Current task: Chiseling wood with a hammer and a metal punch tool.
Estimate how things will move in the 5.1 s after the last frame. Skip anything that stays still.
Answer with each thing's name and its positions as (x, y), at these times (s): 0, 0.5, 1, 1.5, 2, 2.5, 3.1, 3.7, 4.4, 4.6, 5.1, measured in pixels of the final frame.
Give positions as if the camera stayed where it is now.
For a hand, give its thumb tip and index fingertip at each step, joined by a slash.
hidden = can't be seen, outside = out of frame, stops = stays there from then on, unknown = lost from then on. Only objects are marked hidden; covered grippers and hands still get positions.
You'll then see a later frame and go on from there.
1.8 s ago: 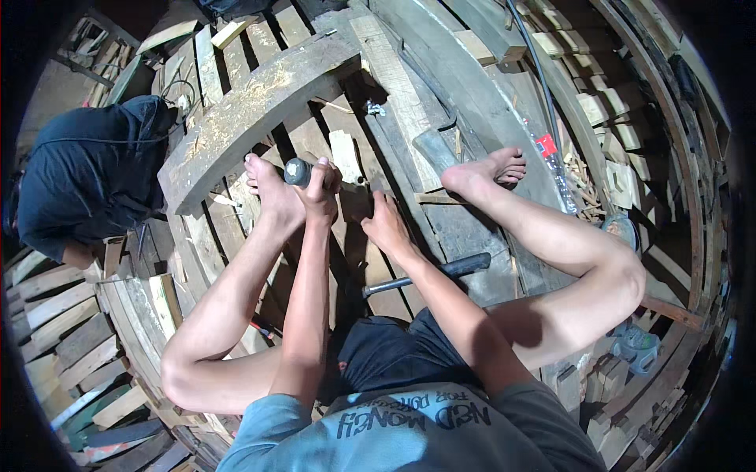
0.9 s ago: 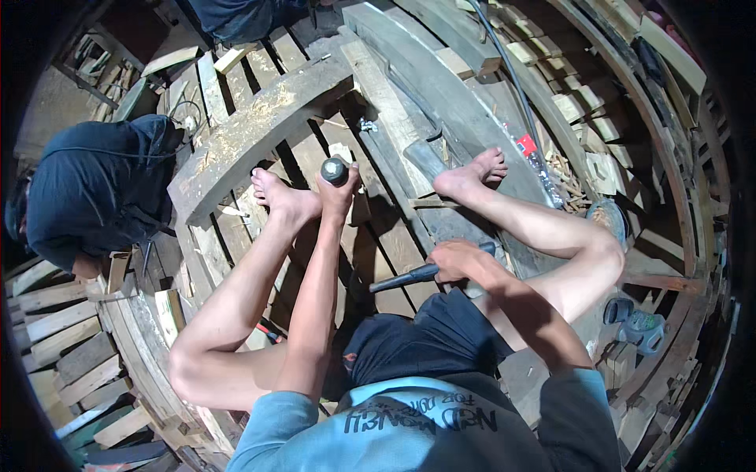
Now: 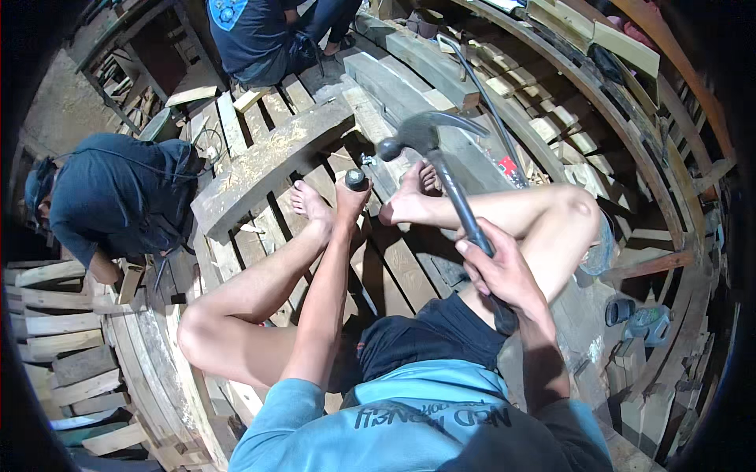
claw hammer with dark handle: (458, 203) (400, 196) (388, 189) (397, 182) (420, 183) (437, 191) (422, 193) (420, 194) (421, 194) (408, 191) (390, 184)
metal chisel with round-topped handle: (356, 188) (352, 194) (349, 201) (350, 196) (335, 203) (342, 202) (336, 196) (335, 196) (343, 207) (337, 207) (344, 203)
left hand: (372, 180)/(366, 189) (368, 181)/(363, 190) (366, 185)/(361, 192) (367, 185)/(358, 190) (334, 184)/(332, 193) (340, 181)/(302, 190) (342, 173)/(336, 185) (339, 174)/(335, 185) (350, 185)/(333, 187) (347, 188)/(341, 196) (356, 186)/(351, 191)
right hand: (459, 246)/(456, 238) (409, 217)/(404, 183) (409, 212)/(395, 178) (415, 207)/(403, 166) (429, 212)/(427, 176) (444, 219)/(444, 188) (429, 221)/(427, 190) (428, 224)/(427, 190) (429, 223)/(429, 188) (416, 221)/(414, 189) (408, 215)/(399, 184)

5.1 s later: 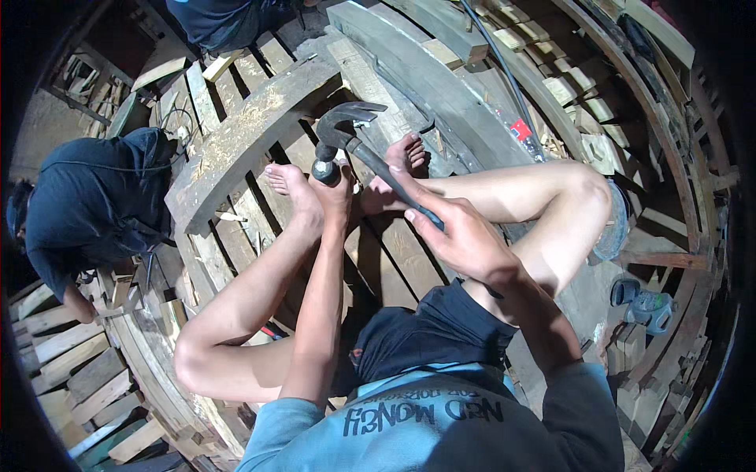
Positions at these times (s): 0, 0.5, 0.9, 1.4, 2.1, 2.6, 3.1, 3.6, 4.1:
claw hammer with dark handle: (390, 181) (384, 176) (378, 181) (420, 175) (445, 193) (445, 199) (442, 200) (412, 189) (394, 163)
metal chisel with round-topped handle: (333, 182) (337, 178) (338, 182) (333, 167) (302, 183) (324, 191) (324, 188) (333, 188) (340, 184)
left hand: (346, 161)/(341, 166) (350, 163)/(345, 165) (352, 165)/(345, 170) (344, 147)/(338, 155) (301, 158)/(298, 168) (329, 168)/(311, 169) (329, 162)/(309, 164) (345, 169)/(338, 174) (355, 168)/(346, 172)
right hand: (414, 214)/(400, 173) (410, 208)/(387, 160) (414, 212)/(387, 169) (442, 216)/(430, 168) (455, 228)/(455, 184) (452, 237)/(451, 196) (452, 240)/(451, 201) (430, 222)/(420, 178) (424, 213)/(399, 163)

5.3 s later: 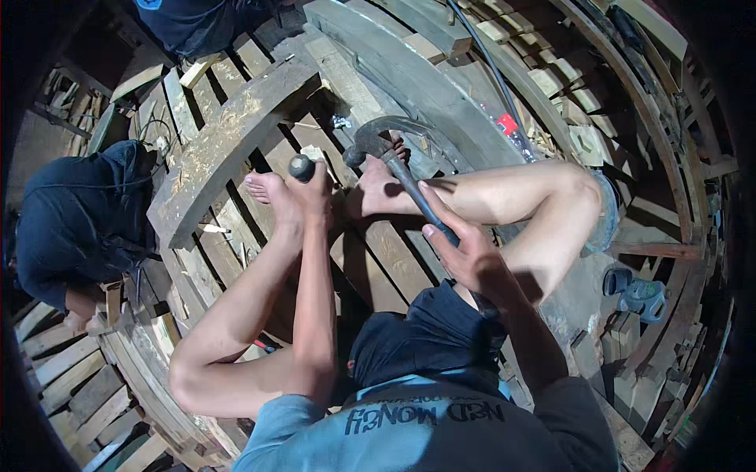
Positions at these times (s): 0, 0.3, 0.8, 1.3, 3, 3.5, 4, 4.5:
claw hammer with dark handle: (416, 195) (409, 200) (414, 201) (408, 204) (388, 223) (379, 216) (358, 194) (352, 194)
metal chisel with round-topped handle: (313, 178) (294, 188) (300, 188) (303, 198) (304, 193) (294, 209) (305, 201) (311, 197)
left hand: (303, 159)/(242, 180) (289, 164)/(263, 167) (297, 165)/(280, 170) (308, 174)/(295, 180) (296, 180)/(297, 182) (291, 191)/(291, 197) (313, 183)/(309, 188) (321, 177)/(315, 182)
right hand: (422, 231)/(416, 188) (424, 234)/(419, 190) (426, 234)/(422, 193) (422, 238)/(418, 197) (397, 246)/(394, 216) (388, 239)/(385, 206) (375, 241)/(361, 189) (384, 235)/(364, 189)

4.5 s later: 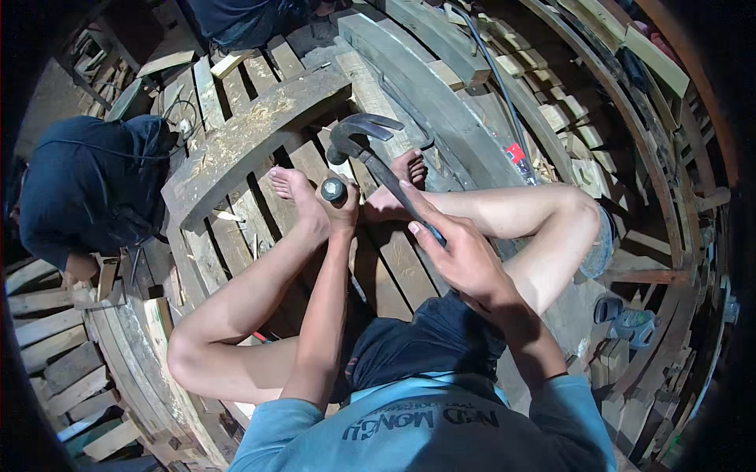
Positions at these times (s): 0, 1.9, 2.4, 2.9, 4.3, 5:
claw hammer with dark handle: (396, 189) (451, 248) (446, 248) (443, 249) (422, 148) (473, 212)
metal chisel with round-topped handle: (339, 197) (308, 168) (328, 190) (325, 189) (342, 190) (338, 172)
left hand: (351, 180)/(345, 184) (308, 142)/(306, 155) (334, 173)/(323, 169) (331, 170)/(324, 180) (355, 176)/(351, 181) (335, 152)/(328, 160)
right hand: (418, 228)/(407, 186) (453, 269)/(452, 239) (449, 270)/(449, 241) (447, 272)/(447, 243) (438, 204)/(431, 147) (470, 236)/(469, 201)

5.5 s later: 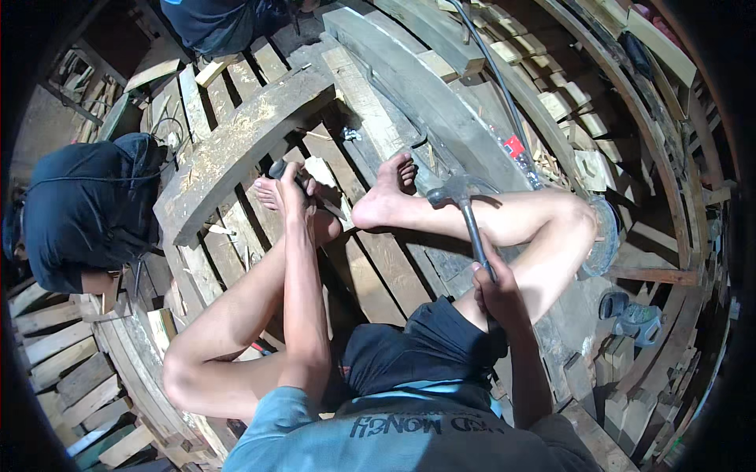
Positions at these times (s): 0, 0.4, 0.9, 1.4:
claw hammer with dark handle: (476, 242) (458, 243) (457, 240) (456, 236)
metal chisel with round-topped handle: (304, 191) (306, 181) (296, 162) (292, 193)
left hand: (295, 161)/(302, 166) (303, 154)/(301, 162) (322, 167)/(324, 152) (313, 206)/(342, 184)
right hand: (476, 269)/(478, 236) (464, 269)/(465, 239) (459, 266)/(462, 230) (461, 261)/(459, 228)

